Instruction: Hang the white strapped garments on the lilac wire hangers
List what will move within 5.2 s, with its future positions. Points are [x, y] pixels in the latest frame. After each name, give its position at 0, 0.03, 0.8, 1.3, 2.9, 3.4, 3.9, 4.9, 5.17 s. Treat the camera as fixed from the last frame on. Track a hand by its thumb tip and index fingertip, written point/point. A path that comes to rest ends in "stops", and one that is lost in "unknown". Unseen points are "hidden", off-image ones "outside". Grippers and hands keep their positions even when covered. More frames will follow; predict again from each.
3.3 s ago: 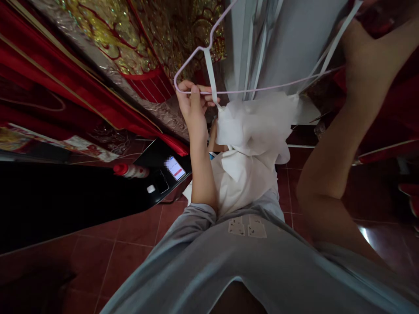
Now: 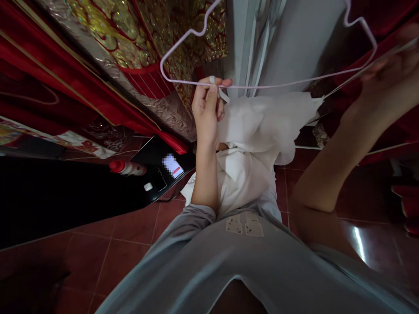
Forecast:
lilac wire hanger: [268, 86] [269, 86] [275, 85] [277, 85] [275, 85] [273, 87] [272, 85] [264, 94] [266, 93]
white strapped garment: [251, 148] [252, 149] [245, 152] [247, 151] [251, 148] [250, 148] [248, 149] [245, 153] [242, 152]
left hand: [214, 84]/[221, 87] [214, 84]/[221, 87] [165, 92]/[171, 87] [195, 76]/[187, 63] [193, 86]/[205, 86] [193, 84]/[202, 87] [195, 85]/[204, 86] [144, 17]/[194, 8] [136, 70]/[150, 44]
right hand: outside/[418, 17] outside/[412, 23] [284, 89]/[299, 62] [280, 86]/[295, 65] [393, 47]/[412, 39] [365, 22]/[371, 3] [276, 93]/[278, 71] [253, 108]/[254, 94] [257, 108]/[258, 93]

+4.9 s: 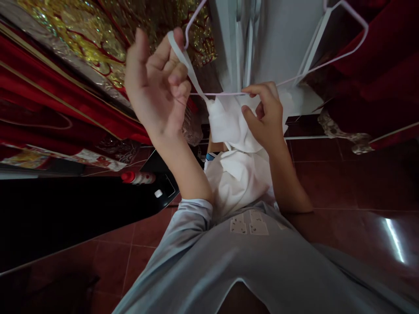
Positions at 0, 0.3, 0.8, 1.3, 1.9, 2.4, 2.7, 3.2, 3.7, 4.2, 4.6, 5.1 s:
lilac wire hanger: [252, 92] [255, 90] [248, 89] [246, 86] [243, 89] [251, 87] [254, 85] [257, 84] [265, 82] [265, 83] [267, 84] [264, 83]
left hand: [124, 42]/[169, 24] [128, 89]/[138, 63] [199, 94]/[200, 79] [200, 87]/[208, 88] [197, 87]/[201, 89] [199, 88]/[205, 91] [202, 86]/[207, 89] [201, 90]/[216, 85] [155, 109]/[155, 84] [154, 83]/[173, 52] [171, 66]/[200, 40] [206, 91]/[208, 85]
right hand: [244, 106]/[242, 93] [247, 106]/[247, 91] [240, 109]/[239, 91] [316, 77]/[334, 42] [326, 28]/[313, 24] outside [272, 81]/[270, 59] [269, 80]/[265, 73] [275, 81]/[276, 61] [272, 83]/[270, 71] [273, 84]/[271, 75] [269, 84]/[270, 71]

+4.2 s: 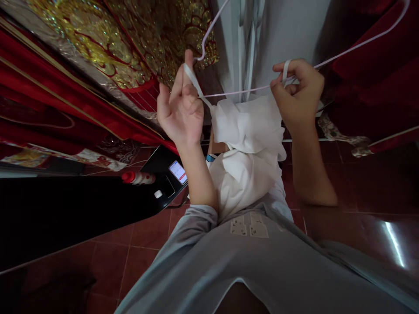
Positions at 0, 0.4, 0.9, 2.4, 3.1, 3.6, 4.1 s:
left hand: [158, 85]/[179, 55] [176, 69]/[206, 44] [210, 93]/[212, 87] [204, 91]/[210, 92] [179, 103]/[165, 97] [193, 67]/[205, 61] [113, 84]/[134, 59]
right hand: [274, 87]/[273, 75] [275, 88]/[274, 78] [272, 87]/[273, 75] [355, 33]/[365, 2] [260, 93]/[258, 97] [262, 91]/[262, 96] [262, 90]/[261, 93]

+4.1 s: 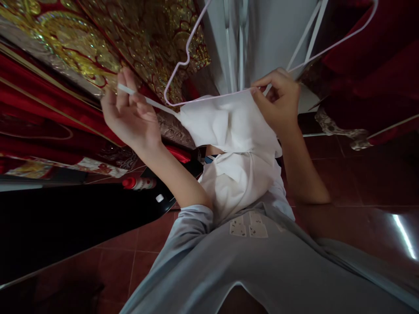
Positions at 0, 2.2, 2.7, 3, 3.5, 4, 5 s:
lilac wire hanger: [254, 85] [254, 85] [259, 82] [263, 82] [257, 84] [243, 86] [253, 84]
left hand: [104, 93]/[122, 68] [204, 96]/[205, 90] [161, 104]/[149, 90] [185, 69]/[182, 58] [161, 82]/[168, 84] [177, 91]/[182, 93] [184, 93]/[188, 95]
right hand: [253, 90]/[252, 93] [270, 85]/[291, 44] [273, 79]/[299, 40] [270, 80]/[299, 41] [268, 78]/[289, 48] [326, 51]/[336, 15] unknown

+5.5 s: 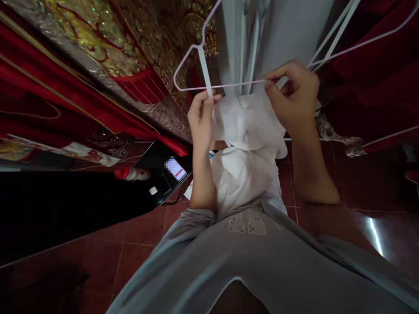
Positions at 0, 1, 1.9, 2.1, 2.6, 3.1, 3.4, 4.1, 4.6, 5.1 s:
lilac wire hanger: [268, 80] [255, 87] [255, 86] [256, 85] [265, 83] [267, 86] [265, 87] [269, 87] [270, 89] [265, 80]
left hand: [209, 95]/[215, 94] [189, 91]/[197, 82] [198, 85]/[208, 87] [203, 86]/[209, 87] [207, 82]/[212, 86] [211, 84]/[217, 84] [176, 97]/[168, 78] [182, 45]/[182, 27] [166, 54]/[180, 69] [193, 84]/[195, 82]
right hand: [269, 89]/[266, 85] [257, 93]/[253, 89] [303, 73]/[303, 57] [335, 38]/outside [371, 84]/[379, 47] [275, 92]/[281, 69] [276, 81]/[279, 65] [280, 81]/[287, 60] [280, 84]/[289, 59] [276, 89]/[288, 47]

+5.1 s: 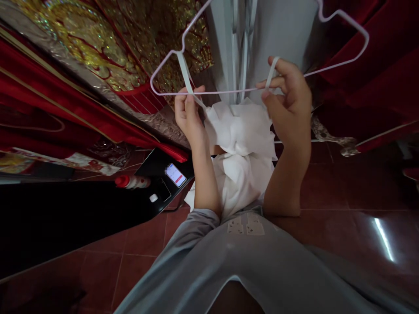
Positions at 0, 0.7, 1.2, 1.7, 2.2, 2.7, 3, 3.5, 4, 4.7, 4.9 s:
lilac wire hanger: [254, 89] [261, 87] [258, 89] [257, 95] [252, 94] [252, 94] [251, 92] [243, 93] [241, 93] [241, 96] [240, 97]
left hand: [188, 95]/[190, 93] [187, 92]/[190, 95] [190, 92]/[192, 95] [193, 94]/[197, 97] [188, 98]/[197, 107] [158, 91]/[170, 76] [73, 59]/[128, 29] [164, 99]/[177, 87] [190, 92]/[206, 98] [190, 90]/[204, 100] [189, 91]/[202, 100]
right hand: [264, 97]/[271, 61] [392, 22]/[384, 4] [327, 33]/outside [263, 96]/[255, 97] [246, 104]/[247, 100] [248, 105]/[251, 95] [248, 108]/[249, 95] [239, 115]/[244, 94] [245, 105]/[245, 97] [304, 82]/[296, 92] [313, 56]/[305, 56]

